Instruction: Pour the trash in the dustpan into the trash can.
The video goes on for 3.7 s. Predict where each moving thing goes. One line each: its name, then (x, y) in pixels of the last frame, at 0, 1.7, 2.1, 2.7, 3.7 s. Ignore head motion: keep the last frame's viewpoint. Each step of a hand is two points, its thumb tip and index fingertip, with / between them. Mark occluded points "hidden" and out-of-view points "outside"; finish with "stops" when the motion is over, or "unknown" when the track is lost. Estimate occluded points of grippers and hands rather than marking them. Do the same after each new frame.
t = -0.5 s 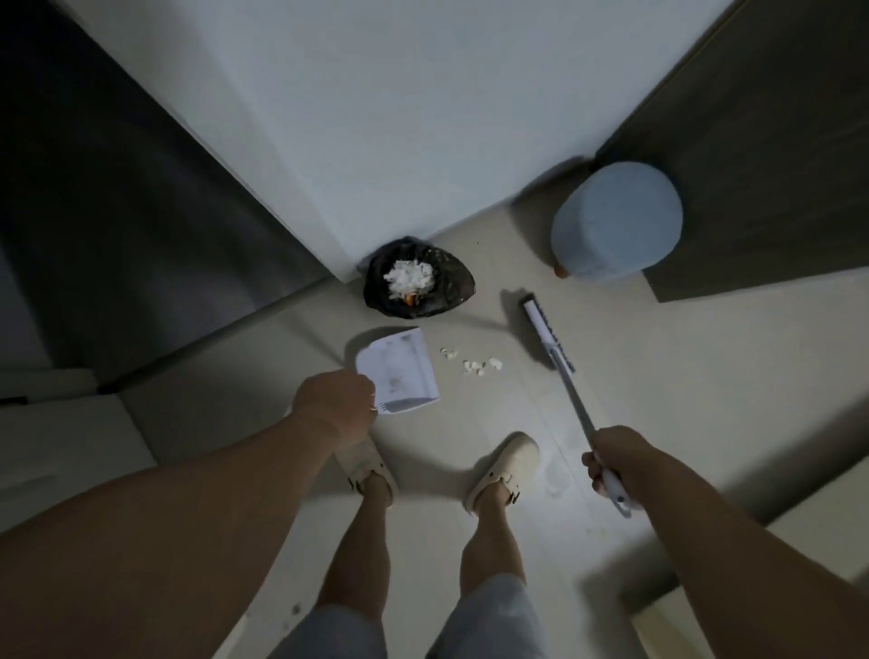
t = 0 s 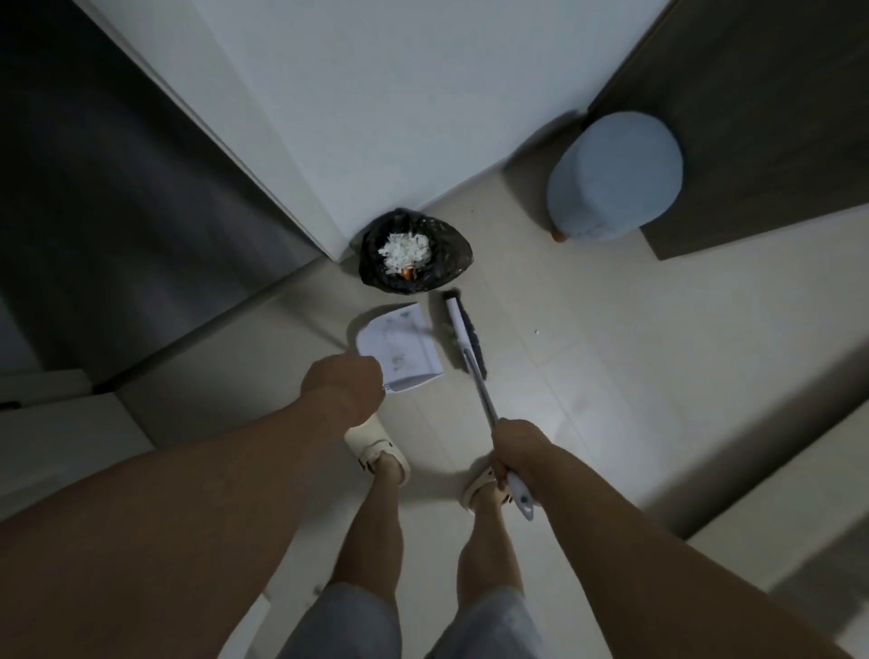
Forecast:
white long-handled dustpan: (401, 348) (383, 356) (375, 375) (455, 325) (429, 244)
white broom with metal handle: (475, 372) (456, 392) (544, 347) (559, 235) (588, 176)
small white paper scraps: (483, 327) (483, 327) (373, 396) (476, 330) (392, 262)
left hand: (372, 381)/(365, 380) (340, 390)/(336, 387) (307, 375)/(304, 392) (251, 305)/(251, 320) (210, 315)/(220, 309)
right hand: (497, 446)/(499, 445) (521, 469)/(518, 492) (632, 444)/(628, 448) (653, 342)/(655, 345) (724, 297)/(686, 254)

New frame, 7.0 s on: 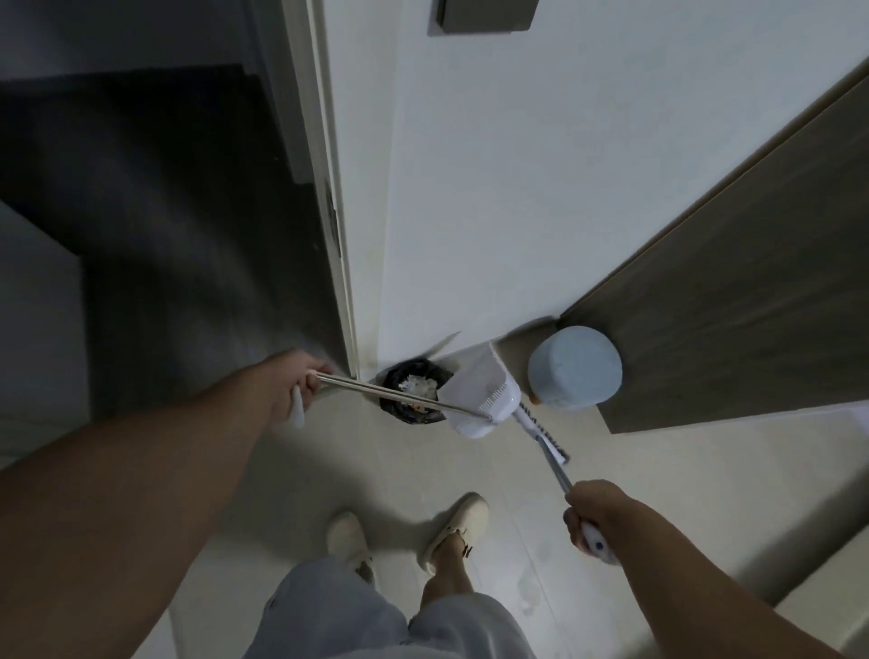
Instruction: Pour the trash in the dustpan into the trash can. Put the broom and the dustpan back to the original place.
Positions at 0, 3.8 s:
white long-handled dustpan: (479, 394) (550, 334)
white broom with metal handle: (550, 459) (554, 301)
left hand: (325, 369)/(330, 374) (552, 287)/(550, 282)
right hand: (576, 502)/(573, 502) (608, 282)/(596, 280)

